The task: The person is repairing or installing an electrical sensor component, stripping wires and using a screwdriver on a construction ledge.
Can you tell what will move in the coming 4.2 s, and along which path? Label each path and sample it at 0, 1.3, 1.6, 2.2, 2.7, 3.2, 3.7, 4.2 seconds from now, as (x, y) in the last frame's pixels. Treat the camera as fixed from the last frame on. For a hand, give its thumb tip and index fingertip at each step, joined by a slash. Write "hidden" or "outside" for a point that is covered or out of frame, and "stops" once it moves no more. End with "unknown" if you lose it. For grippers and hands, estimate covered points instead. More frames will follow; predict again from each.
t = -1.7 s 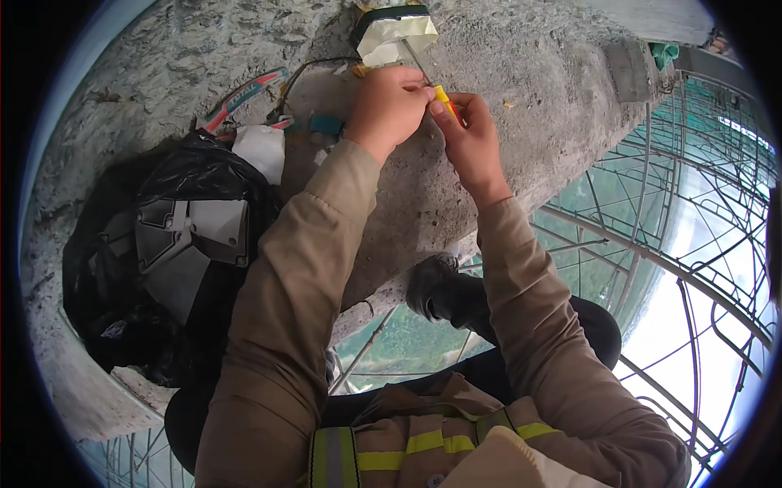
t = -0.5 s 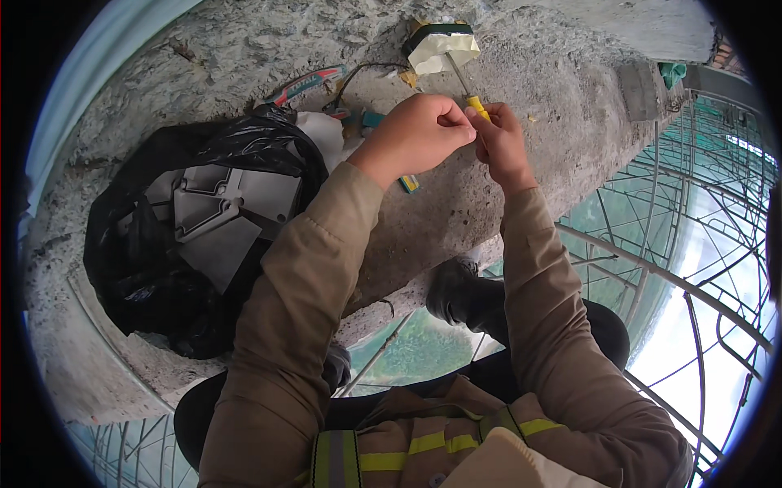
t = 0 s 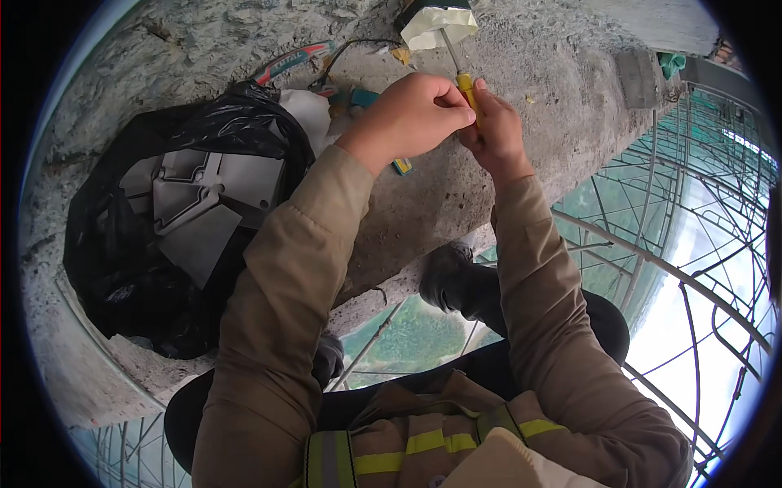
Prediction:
red and yellow screwdriver: (464, 83) (486, 78) (494, 75) (492, 73) (498, 76) (495, 67) (514, 72) (505, 72)
left hand: (473, 114)/(465, 116) (452, 94)/(444, 93) (455, 96)/(449, 93) (449, 94)/(442, 92) (451, 99)/(444, 97) (431, 22)/outside (446, 15)/(448, 15) outside
right hand: (478, 81)/(459, 94) (488, 82)/(483, 87) (495, 78)/(489, 80) (481, 75)/(493, 73) (504, 73)/(481, 76) (493, 73)/(493, 78) (524, 67)/(499, 72) (515, 68)/(493, 73)

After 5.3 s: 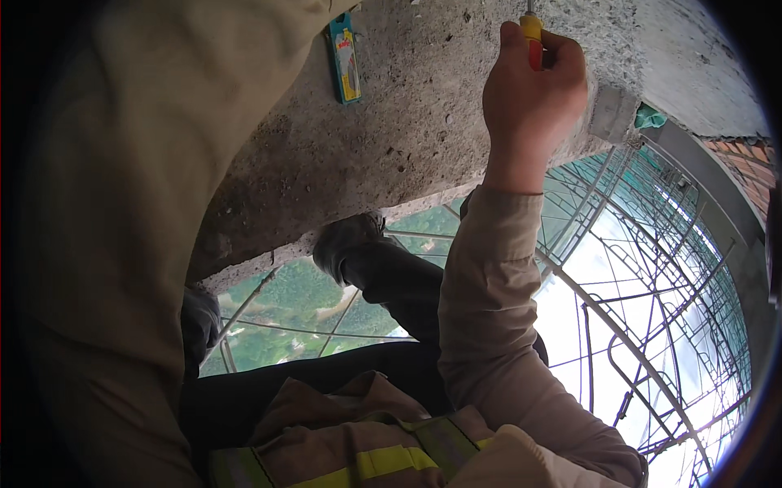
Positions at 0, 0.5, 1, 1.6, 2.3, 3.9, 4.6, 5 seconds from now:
red and yellow screwdriver: (532, 30) (529, 29) (528, 28) (526, 25) (521, 26) (451, 41) (462, 41) (462, 41)
right hand: (505, 25)/(532, 42) (505, 25)/(527, 41) (506, 25)/(526, 41) (505, 18)/(521, 28) (521, 29)/(507, 37) (438, 53)/(447, 32) outside outside

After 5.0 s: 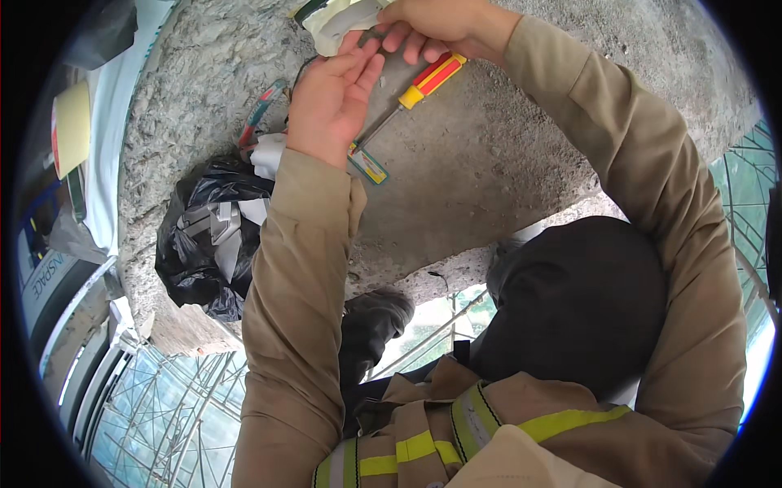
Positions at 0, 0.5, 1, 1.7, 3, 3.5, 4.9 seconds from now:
left hand: (355, 52)/(347, 40) (312, 33)/(295, 37) (336, 16)/(301, 19) (326, 24)/(294, 26) (325, 21)/(298, 19) (329, 4)/(313, 4) (348, 43)/(332, 48)
right hand: (384, 19)/(387, 41) outside outside outside outside outside (400, 16)/(419, 8)

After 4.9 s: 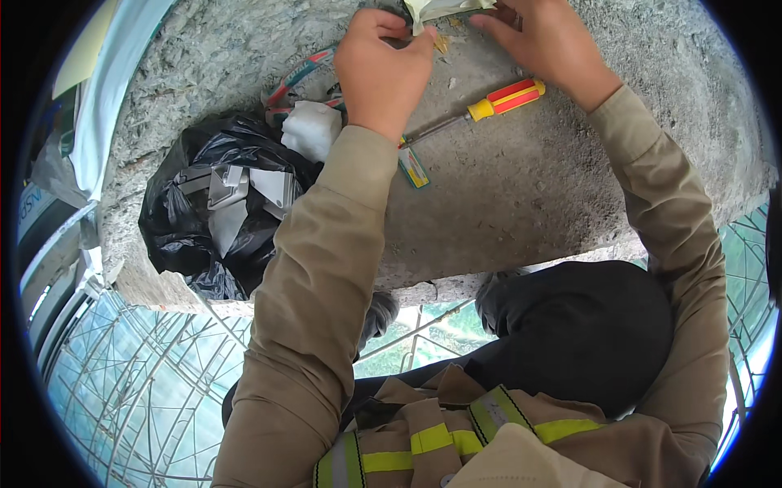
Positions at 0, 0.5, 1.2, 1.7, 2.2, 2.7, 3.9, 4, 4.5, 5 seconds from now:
left hand: (425, 28)/(404, 27) (428, 16)/(407, 31) outside outside outside outside outside (381, 7)/outside (424, 36)/(409, 27) (417, 18)/(423, 23)
right hand: (488, 21)/(508, 19) (482, 13)/(499, 10) (484, 20)/(500, 9) (496, 20)/(503, 13) (486, 18)/(495, 14) (495, 19)/(492, 14) (464, 13)/(486, 2) (470, 16)/(495, 6) (439, 32)/(475, 24) (424, 9)/(444, 6)

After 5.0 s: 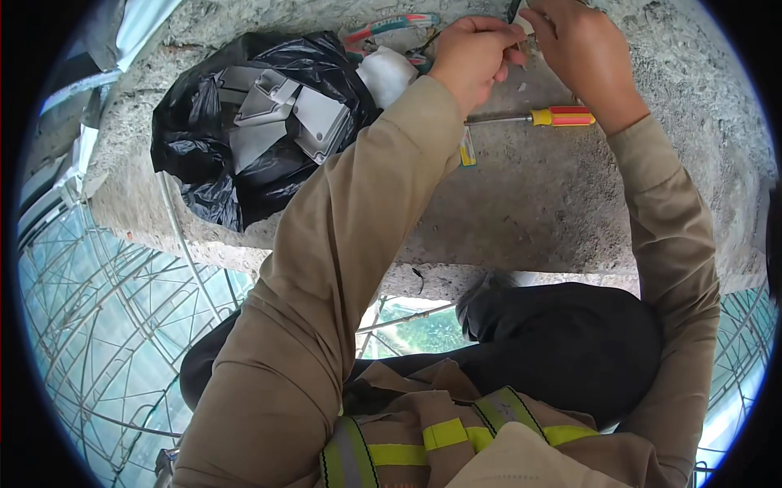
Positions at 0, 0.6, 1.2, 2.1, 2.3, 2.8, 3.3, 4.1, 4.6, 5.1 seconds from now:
left hand: (511, 25)/(511, 31) (523, 24)/(509, 24) (538, 21)/(506, 18) (535, 19)/(500, 13) (530, 20)/(498, 7) (530, 22)/(496, 8) (535, 6)/(502, 4) (258, 85)/(250, 79) (190, 211)/(195, 167) (178, 202)/(172, 163)
right hand: (529, 20)/(545, 25) (547, 13)/(576, 16) (574, 38)/(605, 35) (564, 30)/(600, 35) (564, 30)/(593, 34) (562, 31)/(589, 32) (570, 21)/(592, 34) (585, 52)/(602, 60) (428, 103)/(399, 86) unknown

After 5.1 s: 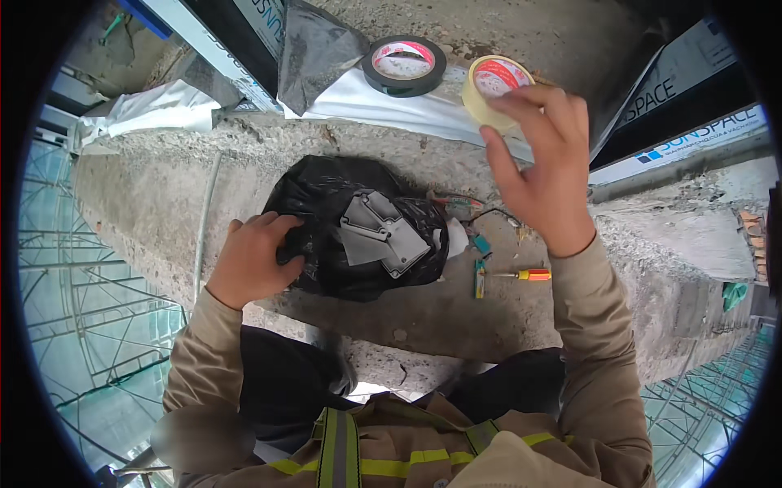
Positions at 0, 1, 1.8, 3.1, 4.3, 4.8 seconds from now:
cream masking tape roll: (499, 91) (464, 244) (469, 251) (458, 260) (457, 267) (458, 274)
left hand: (292, 260)/(298, 227) (438, 255)/(446, 238) (438, 254)/(442, 242) (428, 260)/(429, 255) (437, 263)/(438, 251) (434, 262)/(434, 259)
right hand: (484, 144)/(491, 125) (459, 286)/(467, 265) (464, 288)/(468, 271) (465, 289)/(468, 268) (460, 292)/(463, 272) (455, 294)/(463, 276)

